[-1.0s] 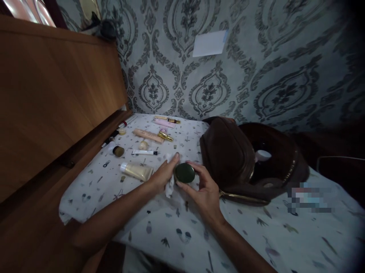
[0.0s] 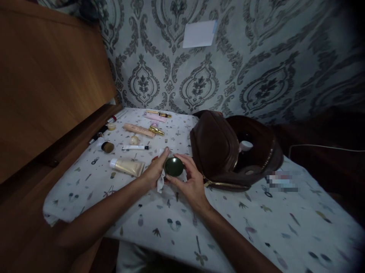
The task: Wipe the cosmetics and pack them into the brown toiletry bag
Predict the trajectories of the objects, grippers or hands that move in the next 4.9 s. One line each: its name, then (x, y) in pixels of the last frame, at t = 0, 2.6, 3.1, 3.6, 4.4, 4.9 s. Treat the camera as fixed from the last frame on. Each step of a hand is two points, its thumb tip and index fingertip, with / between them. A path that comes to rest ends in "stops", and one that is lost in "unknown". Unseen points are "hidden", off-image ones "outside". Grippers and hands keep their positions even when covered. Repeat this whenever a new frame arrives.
round jar with dark green lid: (174, 167) (245, 120) (233, 125) (231, 124) hidden hidden
white wipe: (161, 180) hidden hidden (177, 179) (170, 183) (173, 184)
right hand: (166, 173)/(172, 155) (243, 124)/(244, 114) (237, 135)/(234, 131) (233, 133)/(232, 129) (175, 146)/(175, 149) (155, 121)/(158, 118)

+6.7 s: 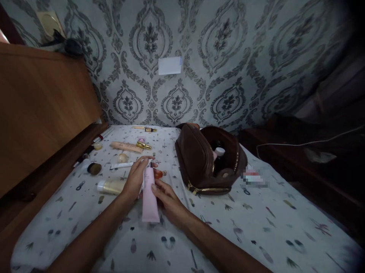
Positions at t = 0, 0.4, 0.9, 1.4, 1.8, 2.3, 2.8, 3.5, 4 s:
white wipe: (143, 184) (144, 188) (146, 193) (145, 196) (144, 199) (143, 199) (164, 173) (150, 167) (131, 154)
pink tube with silver cap: (150, 194) (151, 190) (152, 193) (166, 174) (161, 179) (160, 180) (164, 173) (164, 169) (149, 173)
left hand: (150, 157)/(152, 158) (151, 157)/(155, 156) (152, 160)/(157, 164) (161, 168)/(167, 169) (160, 165)/(162, 178) (162, 165)/(167, 182) (166, 177)/(169, 165) (154, 168)/(155, 163) (133, 151)/(136, 158)
right hand: (150, 185)/(144, 183) (152, 184)/(146, 182) (150, 186)/(147, 180) (159, 176)/(161, 172) (172, 167)/(165, 166) (172, 167)/(169, 158) (166, 171)/(167, 172) (177, 165)/(177, 160) (163, 175)/(163, 174)

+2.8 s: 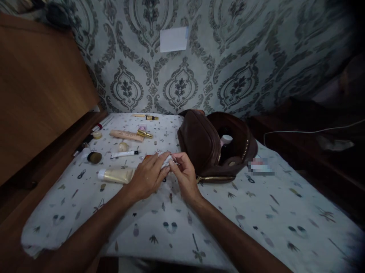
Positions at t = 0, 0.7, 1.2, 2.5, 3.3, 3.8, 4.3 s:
white wipe: (167, 162) (152, 156) (131, 143) (133, 145) (148, 154) (157, 157) hidden
pink tube with silver cap: (167, 162) (166, 158) (150, 162) (147, 159) (154, 154) (158, 146) (144, 161)
left hand: (169, 166)/(172, 154) (156, 156)/(157, 152) (133, 140)/(137, 146) (133, 139)/(136, 136) (147, 147)/(156, 148) (161, 156)/(163, 156) unknown
right hand: (169, 160)/(170, 161) (180, 153)/(180, 148) (165, 163)/(166, 163) (157, 170)/(152, 162) (160, 166)/(157, 157) (162, 164)/(161, 155) (155, 173)/(148, 172)

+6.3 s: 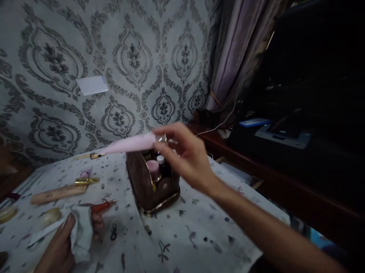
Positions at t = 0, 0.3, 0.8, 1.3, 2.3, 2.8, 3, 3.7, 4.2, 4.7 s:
white wipe: (81, 231) (83, 228) (85, 227) (87, 227) (91, 228) stops
pink tube with silver cap: (133, 143) (152, 128) (153, 139) (150, 146) (151, 149) hidden hidden hidden hidden hidden
right hand: (154, 145)/(152, 137) (158, 122)/(152, 120) (154, 135)/(148, 138) (152, 141)/(145, 145) (144, 143)/(141, 145) unknown

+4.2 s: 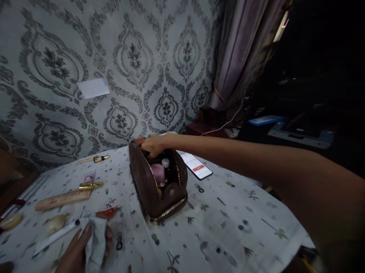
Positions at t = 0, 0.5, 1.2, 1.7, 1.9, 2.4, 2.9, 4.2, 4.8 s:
pink tube with silver cap: hidden hidden (155, 145) hidden hidden hidden hidden hidden (146, 148)
left hand: (98, 226)/(107, 225) (99, 226)/(104, 228) (95, 221)/(106, 230) (99, 222)/(105, 230) (99, 222)/(105, 227) (100, 221)/(106, 228) (96, 221)/(105, 227) (102, 240)/(110, 242) outside/(133, 243)
right hand: (148, 161)/(144, 155) (143, 145)/(143, 147) (153, 136)/(150, 136) (157, 158)/(148, 152) (157, 157)/(148, 154) (154, 159)/(147, 154) (147, 149)/(143, 153) (112, 154)/(116, 153) outside

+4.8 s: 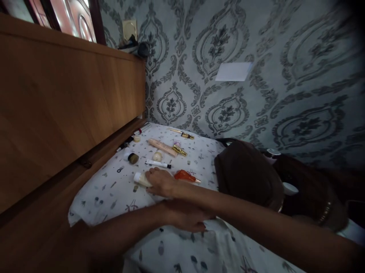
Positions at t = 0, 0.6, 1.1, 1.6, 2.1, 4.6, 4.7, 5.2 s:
white wipe: hidden hidden (188, 222) hidden hidden hidden (113, 145) (131, 147)
cream-yellow tube with white cap: (143, 180) (145, 182) (148, 184) (153, 189) (155, 184) stops
left hand: (207, 232)/(215, 220) (206, 233)/(214, 221) (181, 222)/(189, 220) (150, 178)/(150, 179) (122, 150)/(124, 148) unknown
right hand: (147, 192)/(146, 180) (150, 191)/(147, 183) (163, 199)/(157, 184) (160, 204)/(157, 186) (167, 197)/(162, 185) stops

